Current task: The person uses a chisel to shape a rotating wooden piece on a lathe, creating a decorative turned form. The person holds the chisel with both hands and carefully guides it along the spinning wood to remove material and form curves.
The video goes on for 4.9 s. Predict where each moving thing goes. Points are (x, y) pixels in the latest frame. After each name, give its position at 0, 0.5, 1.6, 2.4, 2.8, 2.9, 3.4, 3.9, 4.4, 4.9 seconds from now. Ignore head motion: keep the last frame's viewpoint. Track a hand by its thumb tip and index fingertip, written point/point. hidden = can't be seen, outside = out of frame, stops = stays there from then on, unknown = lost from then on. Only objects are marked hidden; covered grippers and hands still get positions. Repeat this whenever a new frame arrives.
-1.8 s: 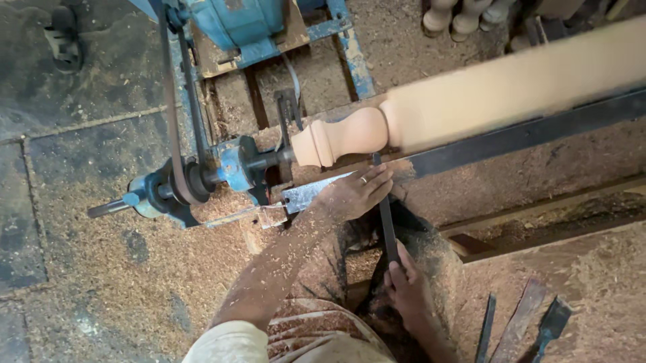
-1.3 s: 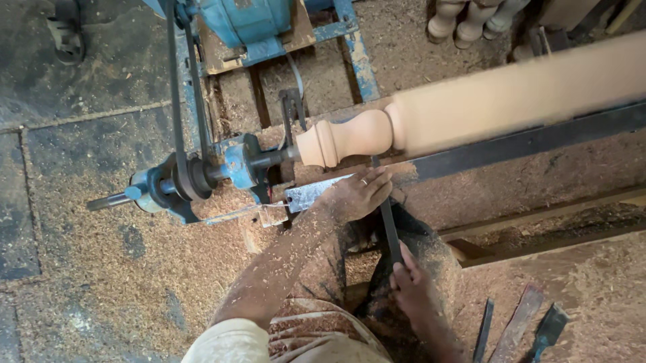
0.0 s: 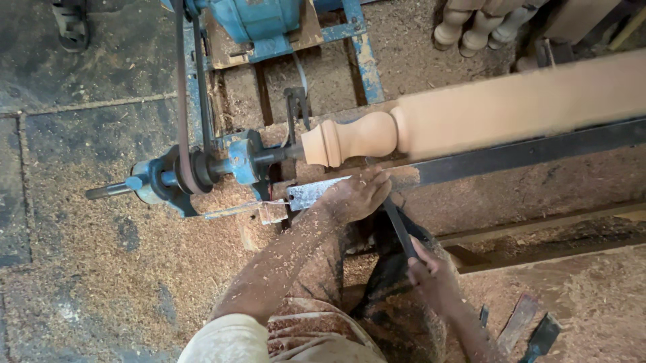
long dark steel turning chisel: (398, 224) (402, 221) (390, 229) (396, 224) (398, 222) (399, 222) (400, 221) (403, 219) (404, 216) (405, 213)
right hand: (411, 261)/(414, 239) (417, 258)/(416, 234) (392, 268)/(395, 245) (406, 264)/(409, 239) (409, 261)/(412, 237) (409, 262)/(412, 236) (413, 260)/(415, 232) (418, 257)/(418, 228) (421, 251)/(420, 225) (426, 248)/(423, 218)

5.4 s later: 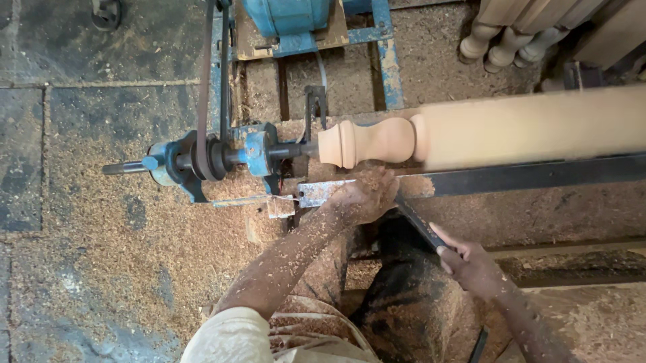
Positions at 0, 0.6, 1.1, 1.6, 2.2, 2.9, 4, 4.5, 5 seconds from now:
long dark steel turning chisel: (416, 220) (418, 212) (423, 208) (415, 241) (461, 356) (452, 301) stops
narrow flat steel chisel: (478, 346) (478, 346) (478, 346) (478, 346) (478, 346) outside (387, 198) (384, 192) (389, 191)
left hand: (387, 201)/(393, 180) (394, 207)/(392, 179) (396, 209)/(393, 179) (375, 216)/(389, 200) (255, 253)/(251, 221) (365, 213)/(345, 182) (344, 212)/(373, 194) stops
right hand: (438, 251)/(437, 224) (448, 240)/(443, 217) (458, 235)/(453, 218) (436, 270)/(432, 243) outside outside (389, 241)/(382, 226) (386, 237)/(383, 217) (387, 236)/(384, 216)

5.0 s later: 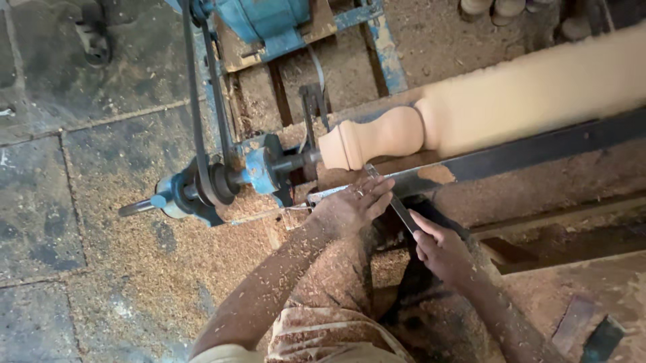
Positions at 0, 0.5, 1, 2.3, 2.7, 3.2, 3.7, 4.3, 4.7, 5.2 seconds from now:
narrow flat steel chisel: (402, 212) (402, 212) (378, 232) (358, 232) (356, 230) (357, 231) (398, 215) (400, 203) (401, 204) (396, 206)
left hand: (366, 218)/(387, 193) (365, 217)/(388, 193) (358, 219)/(375, 196) (360, 210)/(366, 193) (359, 212)/(366, 193) (360, 209)/(367, 192) (364, 213)/(388, 191) (365, 212)/(385, 187) stops
right hand: (416, 235)/(409, 214) (415, 235)/(407, 210) (381, 247)/(368, 239) (358, 244)/(363, 224) (357, 246)/(365, 224) (357, 246)/(364, 225) (416, 236)/(412, 217) (416, 222)/(406, 207) (417, 223)/(409, 206) (411, 226)/(407, 207)

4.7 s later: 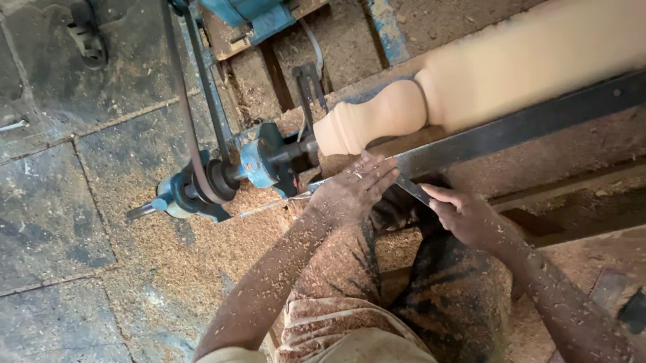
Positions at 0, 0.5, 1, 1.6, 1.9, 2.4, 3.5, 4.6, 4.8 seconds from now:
narrow flat steel chisel: (412, 189) (407, 191) (393, 205) (375, 217) (374, 220) (391, 208) (409, 189) (379, 218) (368, 223)
left hand: (374, 198)/(395, 170) (375, 198)/(390, 170) (381, 197)/(384, 168) (380, 195)/(380, 169) (382, 196)/(380, 168) (382, 202)/(384, 169) (384, 207)/(393, 168) (382, 198)/(379, 172) (378, 193)/(376, 174)
right hand: (433, 205)/(423, 186) (426, 210)/(421, 188) (401, 227)/(403, 205) (375, 233)/(382, 214) (374, 233)/(382, 211) (398, 226)/(400, 204) (422, 203)/(417, 179) (379, 231)/(386, 208) (365, 232)/(378, 208)

